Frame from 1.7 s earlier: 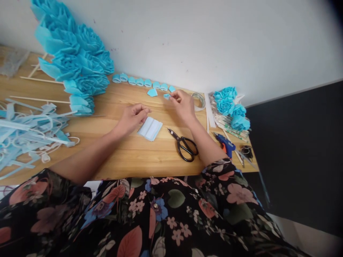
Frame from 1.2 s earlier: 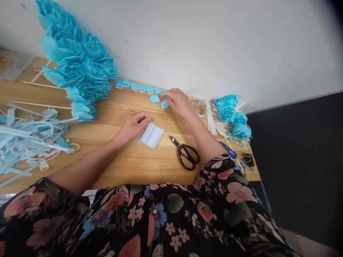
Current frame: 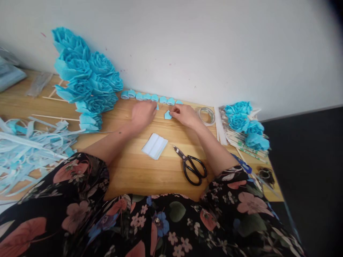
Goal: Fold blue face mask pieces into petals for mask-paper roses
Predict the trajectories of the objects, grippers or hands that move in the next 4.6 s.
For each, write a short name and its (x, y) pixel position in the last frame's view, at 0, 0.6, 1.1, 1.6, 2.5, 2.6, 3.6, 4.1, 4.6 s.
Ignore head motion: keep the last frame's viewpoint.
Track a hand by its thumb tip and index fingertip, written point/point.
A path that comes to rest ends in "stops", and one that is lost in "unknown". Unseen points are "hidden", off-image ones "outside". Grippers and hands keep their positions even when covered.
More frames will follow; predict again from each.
folded blue mask petal: (168, 115) (150, 111) (146, 112) (134, 106) (133, 102) stops
folded blue mask petal: (158, 107) (137, 110) (139, 108) (130, 105) (126, 102) (126, 102) hidden hidden hidden
left hand: (154, 109)/(154, 110) (132, 113)/(133, 111) (137, 112)/(137, 113) (126, 106)/(127, 108) unknown
right hand: (171, 113)/(171, 114) (165, 105)/(161, 106) (153, 112)/(148, 113) (140, 107)/(138, 110) (181, 128)/(176, 125) (184, 130)/(179, 126) (182, 131)/(178, 130) stops

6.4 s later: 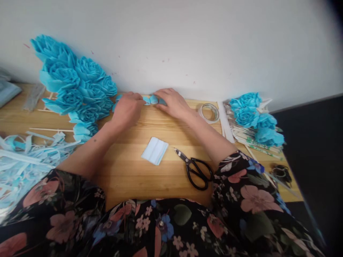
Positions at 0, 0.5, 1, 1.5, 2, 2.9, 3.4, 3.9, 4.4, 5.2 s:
pleated blue and white mask piece: (155, 151) (155, 151) (155, 151) (155, 151) (156, 149) (155, 147) (156, 131) (162, 138) (156, 135) (152, 137)
left hand: (139, 104)/(144, 104) (138, 104)/(140, 105) (129, 104)/(136, 100) (124, 120)/(133, 116) (146, 151)/(151, 147) (156, 151)/(156, 145) (159, 138)/(154, 140) (143, 122)/(157, 145) (156, 140)/(153, 136) (158, 142)/(156, 138)
right hand: (158, 105)/(152, 96) (154, 105)/(149, 99) (151, 104)/(145, 98) (188, 141)/(180, 132) (168, 161)/(163, 158) (161, 149)/(158, 148) (160, 140)/(161, 135) (167, 137)/(163, 137) (169, 138)/(168, 116) (170, 139)/(167, 121)

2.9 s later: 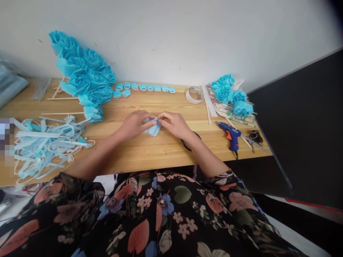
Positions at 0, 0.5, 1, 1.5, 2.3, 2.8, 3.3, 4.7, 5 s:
pleated blue and white mask piece: (153, 122) (154, 105) (159, 110) (154, 108) (151, 111) (153, 113) (154, 115) (155, 116) (159, 109)
left hand: (155, 122)/(155, 121) (157, 109)/(152, 114) (143, 95)/(155, 117) (154, 108)/(152, 110) (156, 110)/(154, 112) (158, 113)/(156, 114) (159, 116)/(156, 118) (160, 121)/(156, 122) (157, 115)/(152, 118)
right hand: (158, 121)/(157, 122) (157, 108)/(158, 107) (163, 106)/(160, 109) (164, 107)/(162, 93) (165, 110)/(161, 96) (165, 113)/(160, 110) (162, 117)/(159, 115) (159, 117)/(157, 112) (165, 108)/(167, 109)

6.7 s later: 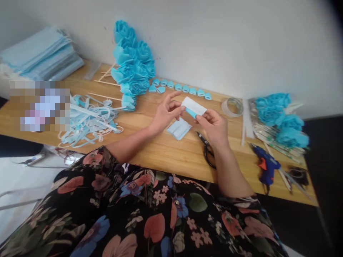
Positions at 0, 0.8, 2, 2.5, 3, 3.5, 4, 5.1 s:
pleated blue and white mask piece: (193, 108) (191, 112) (189, 114) (188, 111) (189, 111) (191, 112) (191, 116) (190, 109)
left hand: (188, 107)/(184, 97) (190, 114)/(184, 122) (191, 114)/(185, 121) (189, 114)/(183, 122) (190, 117)/(185, 124) (191, 119)/(186, 124) (191, 119)/(184, 123) (190, 109)/(185, 119)
right hand: (195, 117)/(197, 112) (194, 118)/(192, 109) (192, 122)/(185, 120) (190, 121)/(189, 120) (193, 117)/(195, 118) (195, 117)/(196, 114) (190, 121)/(191, 117) (199, 114)/(202, 107)

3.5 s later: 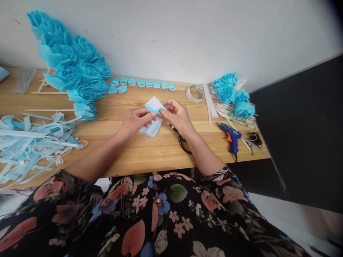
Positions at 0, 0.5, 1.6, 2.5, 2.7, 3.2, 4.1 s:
left hand: (156, 113)/(154, 120) (157, 114)/(152, 119) (153, 104)/(151, 115) (153, 108)/(153, 114) (153, 108)/(152, 115) (157, 111)/(157, 119) (156, 114)/(151, 119)
right hand: (159, 111)/(161, 108) (156, 116)/(157, 112) (162, 107)/(164, 99) (162, 113)/(154, 112) (158, 115)/(153, 115) (157, 112)/(159, 113) (155, 118)/(153, 105)

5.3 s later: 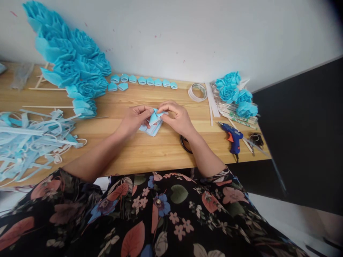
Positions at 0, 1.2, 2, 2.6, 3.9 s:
pleated blue and white mask piece: (155, 116) (159, 115) (156, 107) (156, 105) (161, 106)
right hand: (163, 116)/(158, 115) (154, 117)/(159, 121) (165, 109)/(160, 101) (159, 112)/(159, 113) (161, 107)/(165, 110)

